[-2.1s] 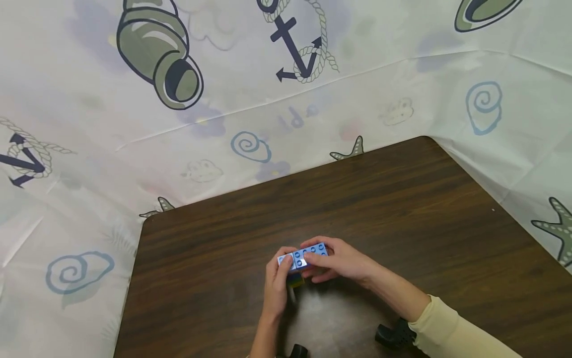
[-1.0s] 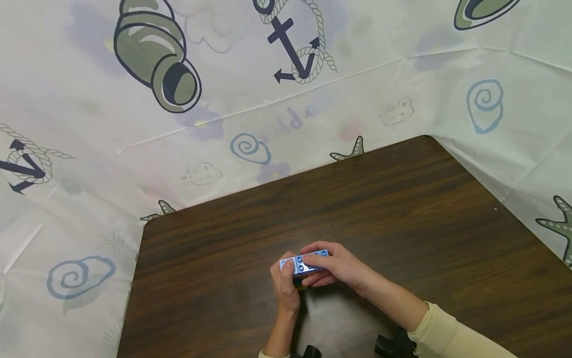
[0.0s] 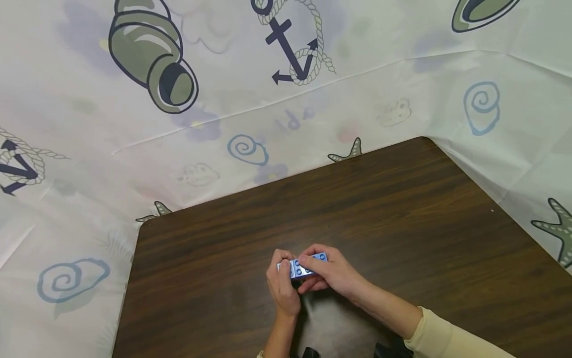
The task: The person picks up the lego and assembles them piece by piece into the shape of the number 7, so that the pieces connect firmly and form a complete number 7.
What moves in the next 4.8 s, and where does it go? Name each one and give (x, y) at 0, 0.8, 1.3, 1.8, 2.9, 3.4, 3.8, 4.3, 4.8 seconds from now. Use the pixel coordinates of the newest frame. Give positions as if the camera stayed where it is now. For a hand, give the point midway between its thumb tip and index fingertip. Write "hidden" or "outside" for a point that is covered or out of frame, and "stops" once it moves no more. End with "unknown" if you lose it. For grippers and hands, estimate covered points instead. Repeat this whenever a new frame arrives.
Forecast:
multicolored lego assembly: (302, 270) (302, 269) (303, 271) (302, 268) (304, 275) stops
small pale blue lego brick: (286, 267) (285, 267) (285, 268) (285, 265) (294, 255) (295, 261) stops
left hand: (282, 261) (284, 267) (285, 265) (285, 264) (287, 269) (290, 278) stops
right hand: (292, 260) (291, 261) (292, 261) (294, 255) (307, 247) (310, 257) (313, 261) (315, 257) (316, 255)

